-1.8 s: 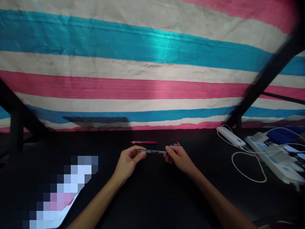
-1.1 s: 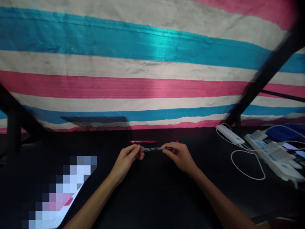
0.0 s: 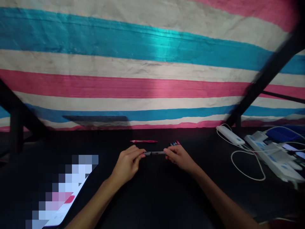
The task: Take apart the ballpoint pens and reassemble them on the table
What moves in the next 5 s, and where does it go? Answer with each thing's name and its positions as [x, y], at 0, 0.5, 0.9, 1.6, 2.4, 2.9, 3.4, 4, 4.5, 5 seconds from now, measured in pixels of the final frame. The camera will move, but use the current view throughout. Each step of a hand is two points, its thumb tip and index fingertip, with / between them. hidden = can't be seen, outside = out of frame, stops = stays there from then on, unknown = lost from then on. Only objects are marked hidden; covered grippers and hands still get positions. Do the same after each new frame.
gray ballpoint pen: [156, 153] [159, 151] [159, 151] [179, 151] [183, 157] [182, 157] [185, 153] [189, 151] [190, 154] [189, 154]
pink ballpoint pen: [144, 141] [144, 141] [144, 141] [144, 141] [144, 141] [144, 141] [144, 141] [145, 141] [144, 144] [143, 148]
left hand: [145, 154]/[149, 153] [148, 156]/[152, 153] [150, 158]/[153, 155] [154, 165]/[157, 162] [152, 162]/[154, 165] [152, 162]/[154, 165] [151, 162]/[154, 161] [145, 152]/[146, 143] [141, 151]/[144, 145] [139, 151]/[143, 149]
right hand: [164, 150]/[167, 160] [167, 145]/[170, 156] [168, 144]/[170, 154] [187, 133]/[183, 139] [189, 134]/[189, 146] [189, 134]/[190, 146] [189, 133]/[187, 139] [184, 144]/[184, 142] [184, 145]/[182, 144] [184, 146]/[181, 143]

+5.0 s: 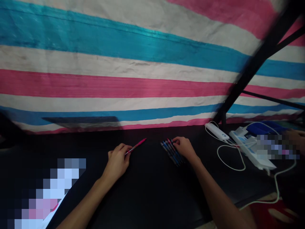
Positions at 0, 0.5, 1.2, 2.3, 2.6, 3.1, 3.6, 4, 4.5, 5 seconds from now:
pink ballpoint pen: [133, 148] [141, 142] [140, 158] [142, 161] [140, 161] [147, 146] [148, 149] [147, 148] stops
left hand: [130, 152]/[134, 149] [130, 145]/[130, 143] [147, 158]/[143, 161] [136, 157]/[136, 161] [132, 161]/[133, 165] [134, 151]/[135, 147] [137, 156]/[138, 151] [134, 152]/[135, 157] [132, 148]/[132, 152] [133, 149]/[133, 152]
right hand: [175, 144]/[172, 142] [167, 140]/[165, 138] [148, 159]/[144, 157] [146, 158]/[149, 165] [144, 163]/[143, 163] [157, 147]/[155, 145] [158, 145]/[157, 150] [157, 149]/[155, 144] [158, 144]/[155, 147] [156, 147]/[156, 144]

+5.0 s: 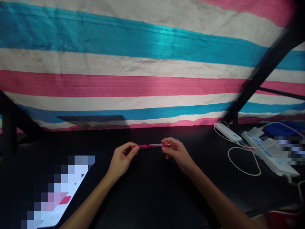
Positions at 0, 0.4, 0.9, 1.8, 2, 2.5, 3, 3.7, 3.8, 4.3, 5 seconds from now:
right hand: [162, 146]/[162, 143] [163, 146]/[163, 143] [164, 148]/[165, 145] [172, 138]/[172, 136] [172, 138]/[172, 137] [171, 139]/[171, 137] [166, 144]/[165, 142] [162, 146]/[167, 156] [164, 144]/[167, 157] [165, 144]/[166, 151] [161, 152]/[161, 145]

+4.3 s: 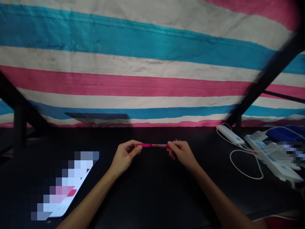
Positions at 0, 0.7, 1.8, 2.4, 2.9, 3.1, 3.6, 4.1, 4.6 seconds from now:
pink ballpoint pen: [154, 146] [154, 147] [154, 147] [158, 150] [161, 148] [160, 147] [169, 147] [166, 143] [168, 145]
left hand: [142, 147]/[143, 146] [143, 147]/[143, 146] [143, 146]/[143, 147] [144, 150]/[147, 148] [149, 153]/[150, 160] [147, 152]/[150, 154] [160, 166]/[161, 165] [153, 158]/[153, 162] [152, 158]/[153, 161]
right hand: [168, 143]/[168, 151] [163, 152]/[164, 145] [162, 152]/[163, 148] [166, 147]/[171, 157] [167, 145]/[166, 148] [167, 144]/[170, 153] [174, 130]/[171, 135] [172, 120]/[173, 131] [171, 121]/[173, 132]

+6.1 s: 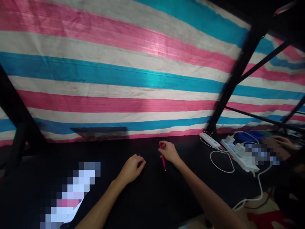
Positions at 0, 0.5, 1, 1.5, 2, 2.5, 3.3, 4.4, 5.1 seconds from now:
pink ballpoint pen: [163, 156] [164, 162] [163, 154] [163, 154] [154, 157] [142, 161] [142, 159] stops
bunch of blue, black and pink pens: [175, 161] [175, 161] [178, 160] [169, 155] [143, 154] [144, 153] stops
left hand: [146, 162]/[146, 166] [146, 162]/[147, 165] [146, 162]/[146, 166] [146, 162]/[146, 166] [139, 156]/[141, 155] [142, 162]/[141, 149] [144, 160]/[140, 148] [140, 160]/[140, 148] [139, 159]/[139, 148]
right hand: [159, 150]/[158, 143] [161, 154]/[158, 148] [161, 152]/[160, 148] [163, 157]/[167, 148] [141, 160]/[136, 149] [147, 157]/[146, 145] [153, 137]/[145, 139] unknown

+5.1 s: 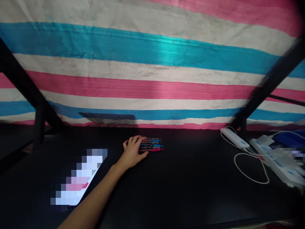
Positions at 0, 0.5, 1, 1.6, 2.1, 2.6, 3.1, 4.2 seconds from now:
left hand: [147, 150]/[147, 139] [146, 150]/[146, 140] [150, 150]/[151, 137] [150, 148]/[148, 136] [128, 138]/[126, 144] [130, 138]/[128, 145] [144, 146]/[144, 147] [150, 147]/[153, 144]

